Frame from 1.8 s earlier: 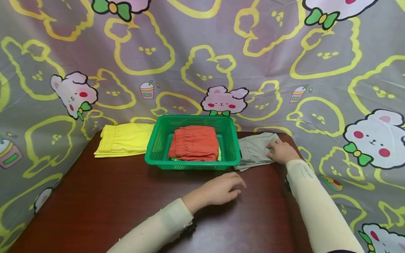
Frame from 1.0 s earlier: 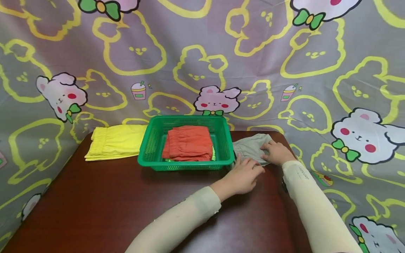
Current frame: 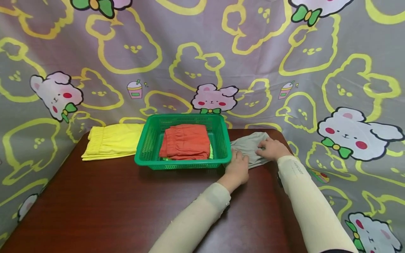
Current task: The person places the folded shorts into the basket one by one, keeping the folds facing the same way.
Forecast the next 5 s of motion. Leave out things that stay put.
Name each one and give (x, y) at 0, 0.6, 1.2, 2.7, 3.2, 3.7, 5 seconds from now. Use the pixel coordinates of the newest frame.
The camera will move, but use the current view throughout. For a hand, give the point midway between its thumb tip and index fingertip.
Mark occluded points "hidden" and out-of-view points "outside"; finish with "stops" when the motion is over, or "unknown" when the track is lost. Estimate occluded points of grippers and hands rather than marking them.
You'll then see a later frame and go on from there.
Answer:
gray folded shorts: (247, 150) (246, 154) (245, 158) (240, 169) (238, 172) (235, 175) (227, 182)
left hand: (247, 166) (250, 174) (250, 176) (244, 186) (240, 190) (237, 191) (219, 198)
right hand: (258, 150) (257, 153) (257, 155) (253, 165) (251, 168) (248, 171) (239, 179)

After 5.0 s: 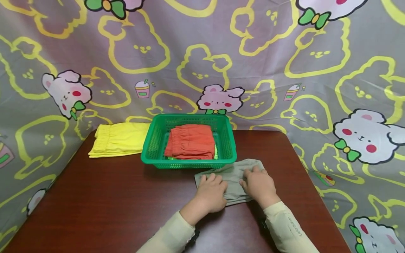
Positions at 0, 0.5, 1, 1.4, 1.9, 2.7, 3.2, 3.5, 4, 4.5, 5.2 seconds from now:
gray folded shorts: (232, 183) (227, 185) (222, 186) (217, 188) (211, 190) (202, 190) (195, 189) (193, 189) (192, 189) stops
left hand: (224, 197) (217, 198) (211, 199) (204, 199) (193, 199) (182, 196) (175, 195) (172, 195) (172, 195) (171, 193) (162, 176)
right hand: (244, 180) (240, 186) (237, 190) (233, 192) (228, 194) (217, 194) (210, 193) (208, 193) (209, 196) (211, 193) (221, 189)

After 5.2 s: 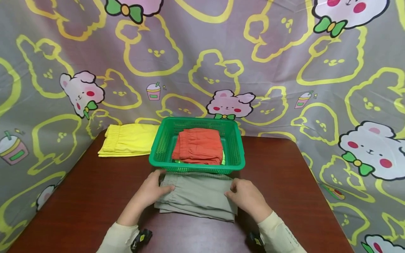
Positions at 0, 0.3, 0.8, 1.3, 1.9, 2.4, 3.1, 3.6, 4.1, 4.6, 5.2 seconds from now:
right hand: (228, 195) (232, 197) (231, 196) (229, 194) (228, 195) (226, 194) (226, 193) (226, 193) (228, 192) (230, 191) (231, 187)

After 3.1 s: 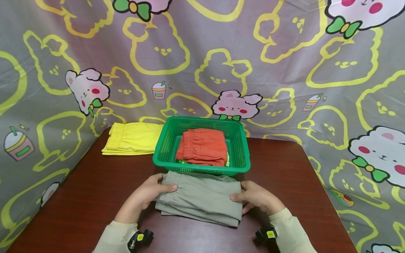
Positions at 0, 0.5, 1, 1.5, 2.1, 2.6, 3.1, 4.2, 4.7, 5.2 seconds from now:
gray folded shorts: (201, 198) (201, 198) (201, 197) (201, 197) (201, 194) (202, 182) (202, 162) (204, 143) (205, 140) (205, 139)
left hand: (173, 183) (173, 181) (171, 181) (171, 183) (168, 180) (167, 167) (169, 149) (175, 131) (176, 127) (177, 127)
right hand: (230, 196) (231, 196) (233, 195) (235, 194) (237, 190) (239, 176) (240, 157) (236, 139) stops

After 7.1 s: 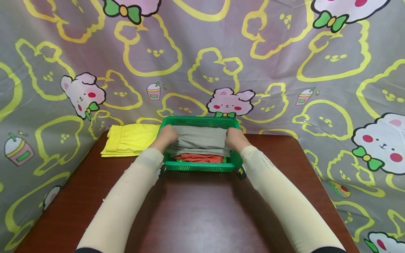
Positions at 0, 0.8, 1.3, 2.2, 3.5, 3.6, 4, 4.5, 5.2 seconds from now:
left hand: (172, 135) (173, 136) (170, 134) (167, 137) (155, 155) (155, 157) (149, 162) (143, 163) (134, 153)
right hand: (228, 140) (224, 142) (220, 139) (220, 141) (217, 153) (216, 155) (208, 160) (190, 170) (172, 183)

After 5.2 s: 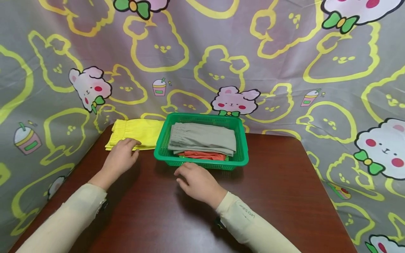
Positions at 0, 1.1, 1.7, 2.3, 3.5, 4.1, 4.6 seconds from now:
yellow folded shorts: (137, 134) (137, 134) (135, 137) (133, 142) (132, 152) (130, 158) (127, 163)
left hand: (138, 148) (133, 138) (131, 144) (125, 151) (128, 161) (127, 169) (125, 174)
right hand: (175, 178) (168, 181) (166, 183) (162, 185) (150, 180) (145, 173) (142, 177)

